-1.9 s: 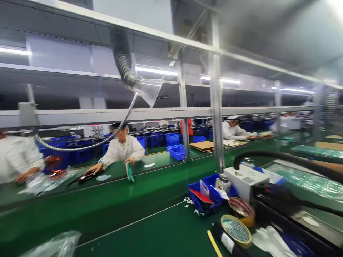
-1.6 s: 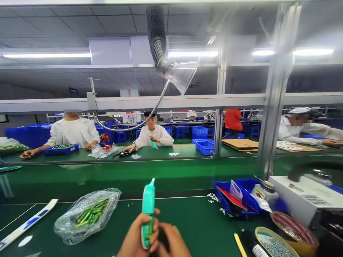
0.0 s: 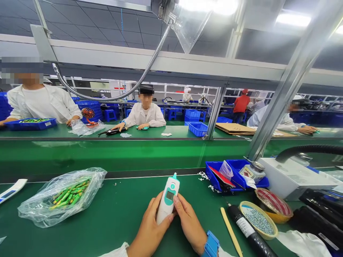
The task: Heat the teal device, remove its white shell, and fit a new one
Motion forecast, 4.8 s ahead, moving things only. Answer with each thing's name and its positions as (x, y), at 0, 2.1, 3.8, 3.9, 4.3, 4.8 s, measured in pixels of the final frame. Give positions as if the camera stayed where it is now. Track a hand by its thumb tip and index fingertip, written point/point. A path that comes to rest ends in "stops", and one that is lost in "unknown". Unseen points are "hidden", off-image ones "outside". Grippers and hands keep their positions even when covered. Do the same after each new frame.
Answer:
teal thermometer body: (168, 201) (178, 189) (175, 226) (173, 221) (177, 227) (177, 233)
white thermometer front shell: (167, 201) (176, 188) (173, 224) (170, 219) hidden hidden
black electric screwdriver: (250, 233) (250, 233) (250, 233) (250, 233) (267, 251) (337, 253)
left hand: (171, 212)/(167, 192) (169, 210)/(165, 198) (169, 237)/(176, 209) (176, 232)/(177, 209) (177, 204)/(189, 214) (172, 205)/(187, 214)
right hand: (174, 195)/(165, 195) (191, 176)/(193, 188) (188, 225)/(185, 216) (208, 236)/(200, 217) (281, 254)/(259, 255) (330, 256)/(293, 208)

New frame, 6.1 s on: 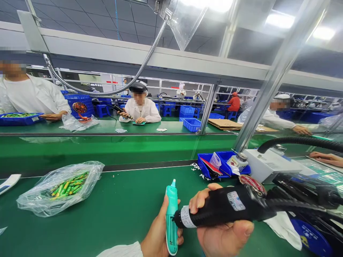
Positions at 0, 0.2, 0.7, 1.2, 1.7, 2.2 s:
teal thermometer body: (171, 218) (172, 218) (172, 217) (168, 211) (166, 208) (166, 208)
black electric screwdriver: (225, 206) (227, 206) (245, 214) (253, 214) (247, 233) (243, 239)
left hand: (167, 193)/(181, 204) (166, 193)/(180, 204) (168, 195)/(179, 209) (180, 212)/(175, 201) (180, 209)/(171, 198) (179, 209)/(172, 201)
right hand: (250, 220)/(213, 188) (260, 226)/(214, 191) (294, 243)/(232, 190) (311, 245)/(241, 190) outside/(232, 207) outside/(221, 217)

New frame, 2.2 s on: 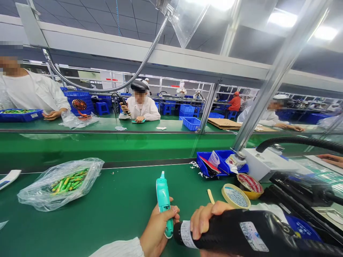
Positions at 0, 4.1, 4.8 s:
teal thermometer body: (165, 204) (144, 179) (145, 178)
white thermometer front shell: hidden (149, 165) (166, 177)
black electric screwdriver: (238, 231) (234, 214) (234, 214)
right hand: (270, 252)/(219, 212) (155, 155)/(144, 164) (166, 159)/(169, 168)

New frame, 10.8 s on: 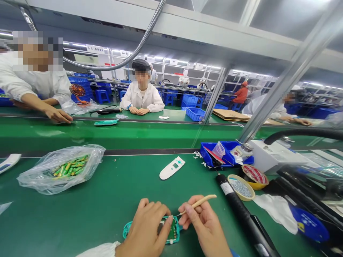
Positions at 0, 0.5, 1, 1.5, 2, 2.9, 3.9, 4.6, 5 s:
teal thermometer body: (163, 231) (164, 230) (164, 230) (164, 230) (165, 231) (160, 230) (160, 229) (160, 228) (153, 220)
yellow-handled pick tool: (198, 203) (195, 206) (206, 214) (204, 215) (203, 221) (200, 221) (192, 221) (189, 225) (218, 226)
left hand: (170, 217)/(170, 222) (170, 215)/(171, 222) (171, 216)/(172, 222) (170, 217)/(172, 223) (171, 217)/(172, 223) (173, 242)/(170, 222) (175, 244)/(172, 216) (174, 247)/(171, 215) (160, 229)/(159, 199)
right hand: (186, 202)/(186, 206) (183, 207)/(181, 212) (190, 206)/(186, 209) (188, 209)/(183, 213) (185, 215)/(181, 221) (185, 208)/(180, 213) (179, 212)/(174, 217) (176, 215)/(171, 223) (193, 201)/(188, 204)

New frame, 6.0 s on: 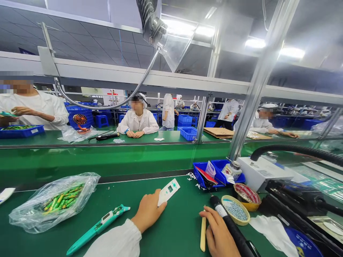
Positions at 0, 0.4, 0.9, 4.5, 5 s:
white thermometer front shell: (168, 193) (167, 216) (170, 222) hidden hidden
left hand: (165, 200)/(162, 192) (165, 228)/(167, 214) (165, 239)/(165, 221) unknown
right hand: (208, 224)/(198, 213) (187, 200)/(183, 198) (182, 203)/(180, 201) unknown

